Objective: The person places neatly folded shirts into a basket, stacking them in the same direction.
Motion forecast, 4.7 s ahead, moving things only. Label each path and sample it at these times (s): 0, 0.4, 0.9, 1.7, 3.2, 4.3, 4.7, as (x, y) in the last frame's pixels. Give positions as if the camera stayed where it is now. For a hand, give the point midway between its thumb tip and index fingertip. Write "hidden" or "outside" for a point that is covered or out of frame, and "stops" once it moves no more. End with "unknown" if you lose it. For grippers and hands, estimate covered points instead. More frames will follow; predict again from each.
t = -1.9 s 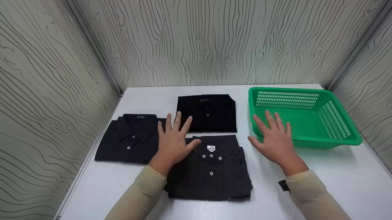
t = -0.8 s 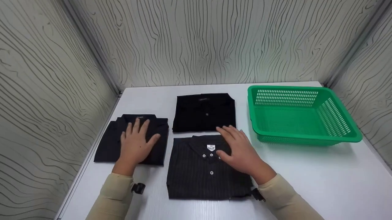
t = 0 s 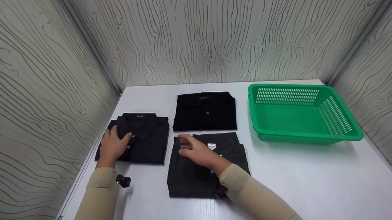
folded navy collared shirt: (133, 139) (133, 139) (133, 139) (133, 140) (135, 144) (144, 136) (152, 131)
left hand: (128, 134) (118, 136) (115, 139) (118, 140) (117, 145) (123, 138) (131, 132)
right hand: (184, 147) (176, 143) (172, 141) (171, 139) (165, 139) (175, 128) (184, 123)

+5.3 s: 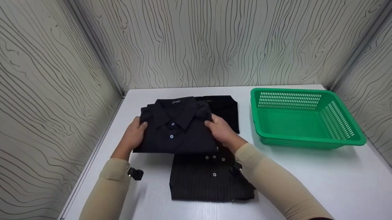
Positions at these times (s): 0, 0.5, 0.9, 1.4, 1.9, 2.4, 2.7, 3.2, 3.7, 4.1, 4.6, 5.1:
folded navy collared shirt: (176, 127) (199, 125) (224, 125) (253, 125) (278, 120) (292, 111) (299, 109) (301, 115) (299, 119) (297, 122) stops
left hand: (150, 127) (172, 124) (194, 124) (220, 120) (242, 115) (259, 109) (266, 107) (273, 114) (271, 118) (271, 119) (272, 113) (235, 108)
right hand: (209, 122) (233, 121) (259, 122) (288, 123) (315, 120) (330, 113) (336, 112) (340, 116) (335, 119) (333, 116) (339, 113) (324, 105)

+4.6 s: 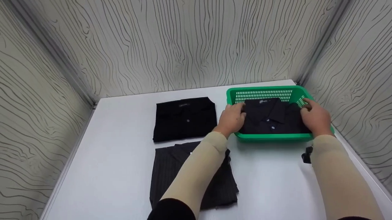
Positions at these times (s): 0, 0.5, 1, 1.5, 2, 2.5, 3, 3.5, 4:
left hand: (248, 113) (212, 111) (174, 125) (160, 153) (161, 167) (166, 175) (169, 179) (170, 179) (169, 174)
right hand: (310, 107) (296, 101) (249, 107) (229, 143) (230, 158) (229, 173) (226, 177) stops

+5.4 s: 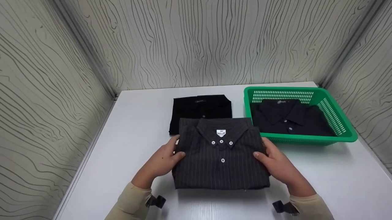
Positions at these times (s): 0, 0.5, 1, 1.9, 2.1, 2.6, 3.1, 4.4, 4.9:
folded gray pinstriped shirt: (221, 154) (236, 140) (248, 129) (281, 115) (286, 113) (301, 107) (298, 111) (292, 118) (292, 118)
left hand: (188, 148) (201, 136) (213, 125) (246, 116) (251, 113) (267, 106) (266, 110) (266, 116) (266, 114)
right hand: (257, 149) (272, 134) (285, 127) (319, 114) (326, 112) (340, 108) (336, 113) stops

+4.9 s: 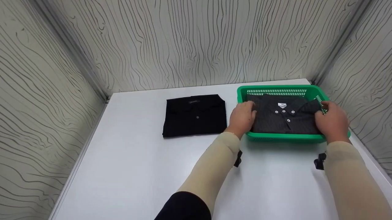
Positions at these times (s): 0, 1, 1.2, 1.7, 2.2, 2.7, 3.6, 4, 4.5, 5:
folded black shirt: (195, 116) (195, 116) (195, 116) (195, 116) (195, 116) (195, 116) (195, 119) (194, 126) stops
left hand: (260, 113) (248, 119) (235, 115) (202, 110) (178, 113) (174, 118) (174, 120) (175, 125) (173, 125) (175, 118)
right hand: (327, 111) (322, 106) (301, 106) (260, 103) (227, 110) (222, 114) (225, 117) (222, 121) (222, 119) (222, 114)

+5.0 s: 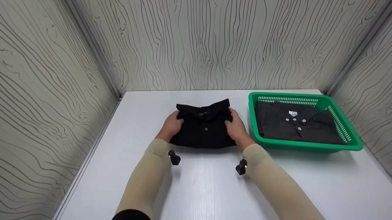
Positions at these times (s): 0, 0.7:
folded black shirt: (204, 126) (223, 118)
left hand: (186, 119) (205, 109)
right hand: (232, 118) (251, 109)

